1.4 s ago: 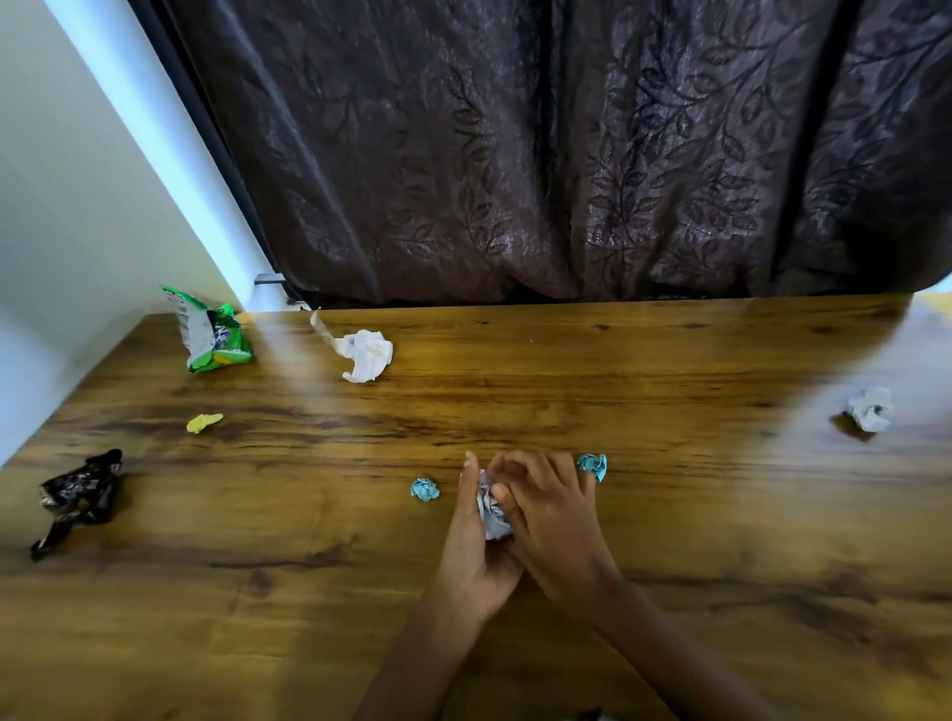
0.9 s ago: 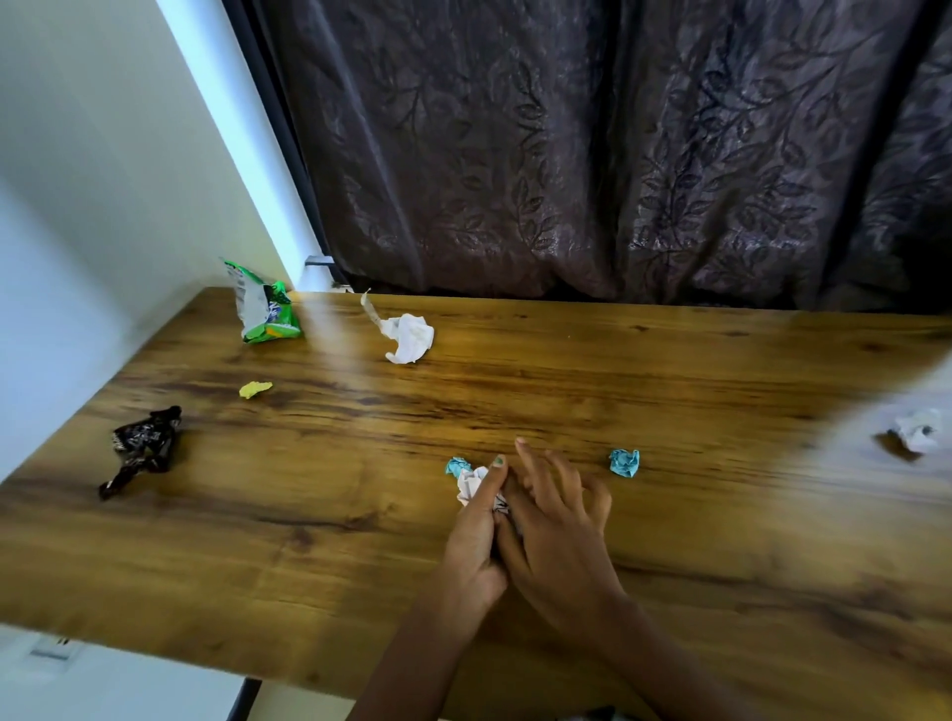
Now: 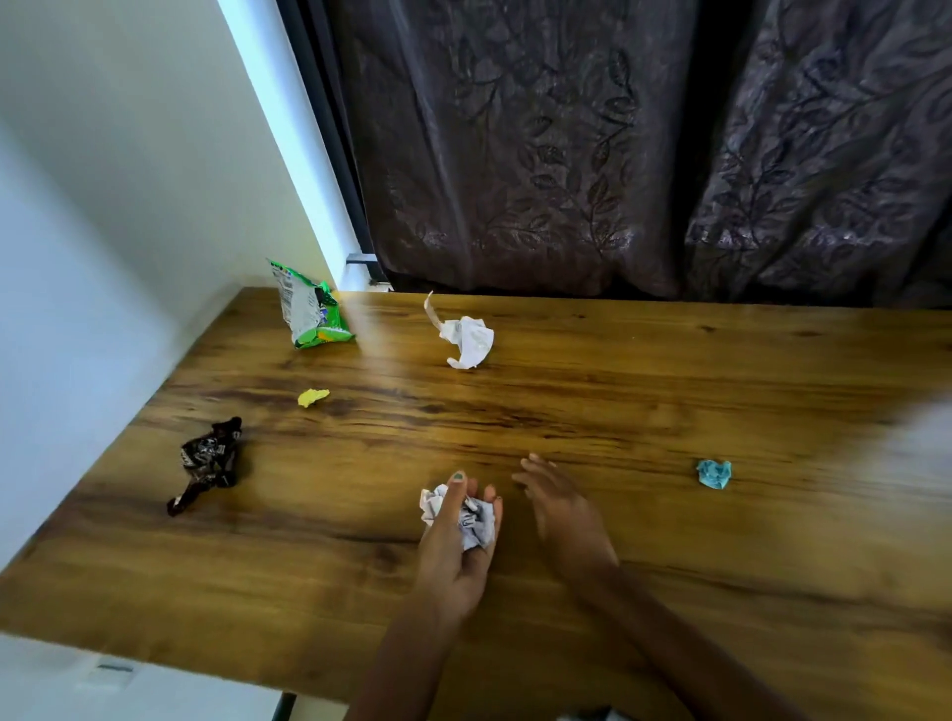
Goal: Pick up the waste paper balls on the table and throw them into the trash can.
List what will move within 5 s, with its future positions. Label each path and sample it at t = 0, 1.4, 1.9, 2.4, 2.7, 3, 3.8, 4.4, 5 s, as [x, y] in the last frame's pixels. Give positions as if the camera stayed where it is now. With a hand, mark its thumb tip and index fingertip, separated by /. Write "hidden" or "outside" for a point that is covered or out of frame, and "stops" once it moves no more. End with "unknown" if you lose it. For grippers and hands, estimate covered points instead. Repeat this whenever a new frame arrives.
crumpled white printed paper: [460, 516] outside outside outside outside outside outside outside outside
right hand: [530, 506]/[512, 474] outside outside unknown

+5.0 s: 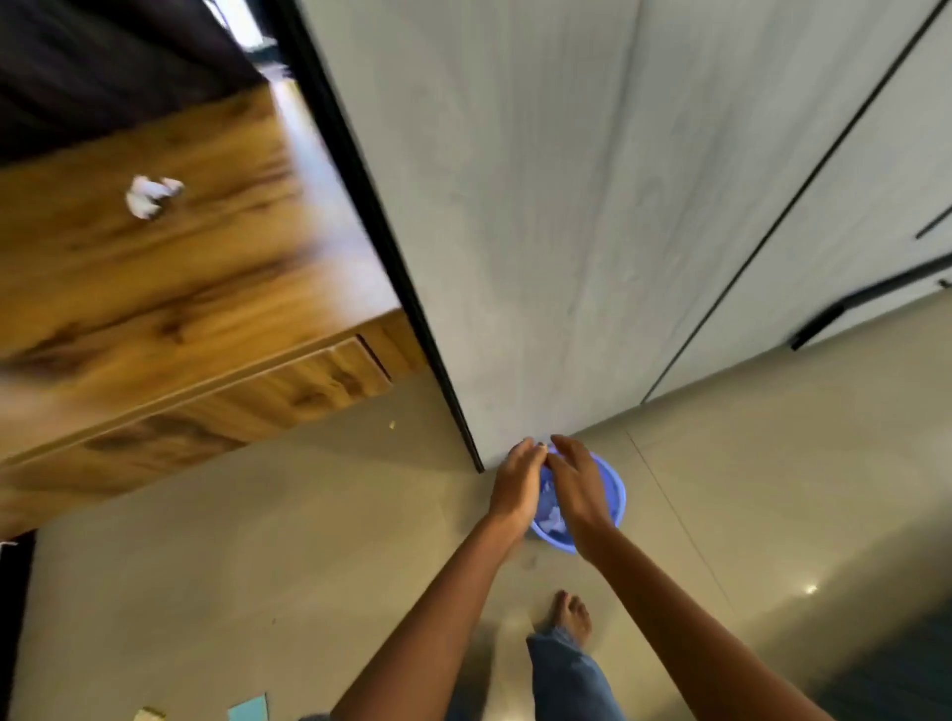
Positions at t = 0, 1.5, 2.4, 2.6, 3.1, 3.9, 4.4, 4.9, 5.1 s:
left hand: [542, 454]/[548, 445] outside outside outside outside outside outside outside outside
right hand: [548, 459]/[549, 438] outside outside outside outside outside outside outside outside

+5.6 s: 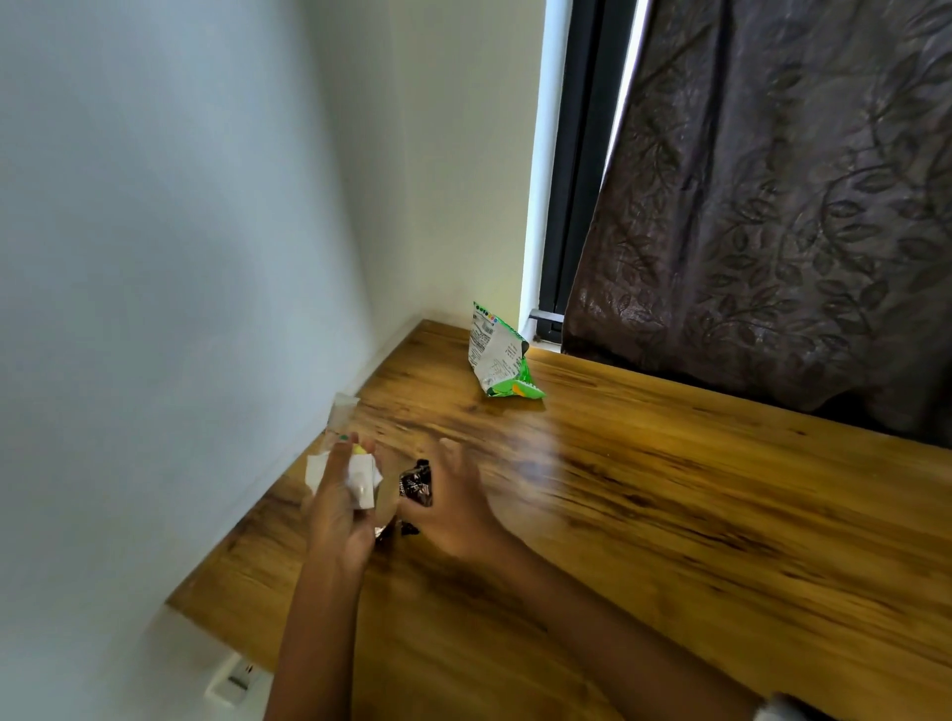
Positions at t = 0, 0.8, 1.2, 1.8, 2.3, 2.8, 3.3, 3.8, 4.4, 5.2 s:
white paper with tape strip: [345, 477] [470, 503] [739, 563] outside hidden hidden hidden outside hidden hidden
small yellow paper scrap: [359, 449] [484, 478] [754, 621] outside hidden hidden hidden hidden hidden hidden
black wrapper: [415, 489] [533, 487] [821, 546] outside hidden hidden hidden outside hidden hidden
left hand: [354, 440]/[358, 441] [484, 470]/[475, 477] [776, 547]/[760, 532] outside unknown
right hand: [393, 497]/[414, 441] [531, 487]/[528, 474] [819, 542]/[844, 503] outside unknown

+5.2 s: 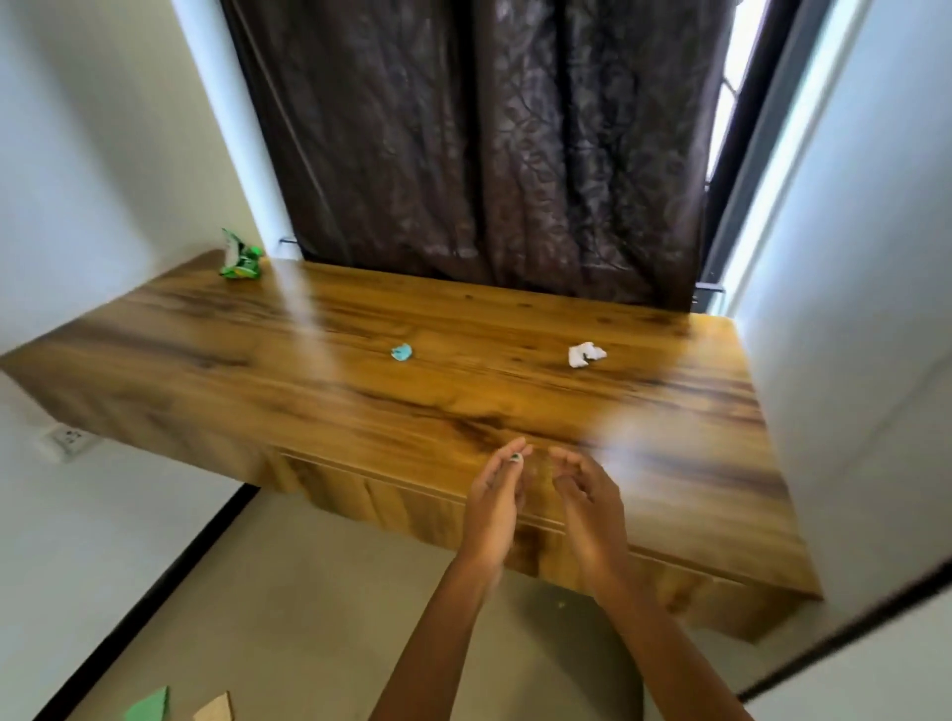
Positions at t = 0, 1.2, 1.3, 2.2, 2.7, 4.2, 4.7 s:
white paper ball: [585, 354] [563, 348] [551, 340] [347, 337] [304, 334] [191, 297] [193, 275]
teal paper ball: [402, 352] [402, 352] [402, 352] [399, 352] [311, 317] [200, 293] hidden
green snack packet: [240, 257] [240, 257] [240, 257] [240, 257] [240, 257] [234, 249] [200, 246]
left hand: [519, 457]/[532, 439] [417, 329]/[430, 329] [425, 329]/[439, 330] [351, 318]/[360, 316] [300, 316]/[316, 311] [195, 281]/[204, 280] [194, 261]/[216, 260]
right hand: [555, 467]/[547, 446] [562, 348]/[566, 347] [545, 340]/[550, 338] [397, 351]/[395, 335] [309, 317]/[307, 309] [241, 263]/[242, 255] [187, 266]/[196, 252]

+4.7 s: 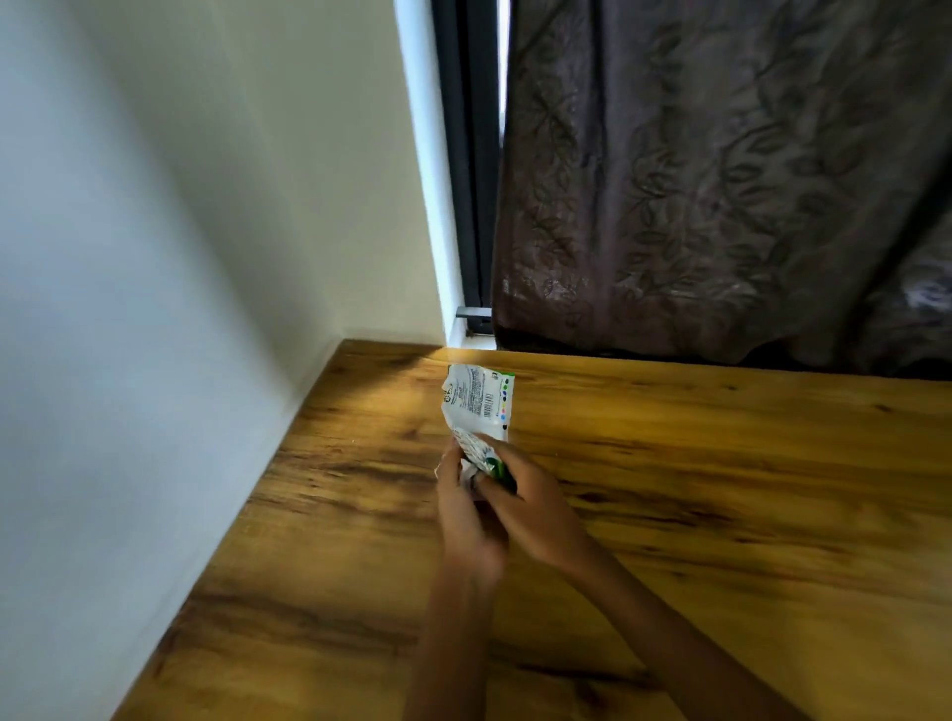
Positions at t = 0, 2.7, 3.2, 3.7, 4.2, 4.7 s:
green snack packet: [479, 416] outside outside outside outside outside
right hand: [473, 469]/[466, 428] outside outside outside outside outside

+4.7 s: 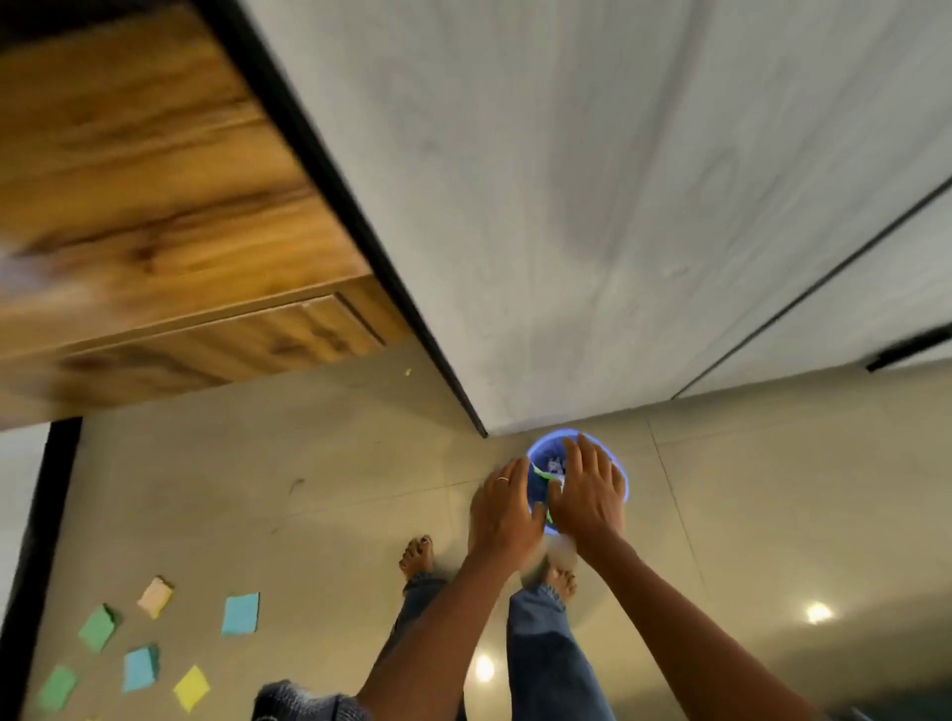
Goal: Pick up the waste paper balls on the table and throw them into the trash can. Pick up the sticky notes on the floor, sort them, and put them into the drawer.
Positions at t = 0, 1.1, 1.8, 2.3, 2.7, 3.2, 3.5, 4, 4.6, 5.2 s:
blue sticky note pad: [241, 614] [241, 614] [241, 614] [241, 614] [241, 614] [243, 616] [188, 626] [165, 656] [149, 694] outside
orange patterned sticky note pad: [156, 598] [156, 598] [156, 598] [156, 598] [156, 598] [156, 598] [156, 598] [156, 602] [142, 686] outside
left hand: [542, 498]/[527, 456] outside outside [82, 691]/[59, 698] [216, 633]/[191, 636] [251, 628]/[224, 623] [194, 625]/[197, 626] [163, 654]/[168, 656] [124, 712]/[138, 676] outside
right hand: [555, 474]/[571, 436] [98, 711]/[76, 663] outside [88, 636]/[72, 634] [207, 615]/[191, 612] [237, 612]/[226, 614] [175, 633]/[172, 631] [165, 603]/[141, 601] [148, 687]/[139, 695] [194, 692]/[169, 701]

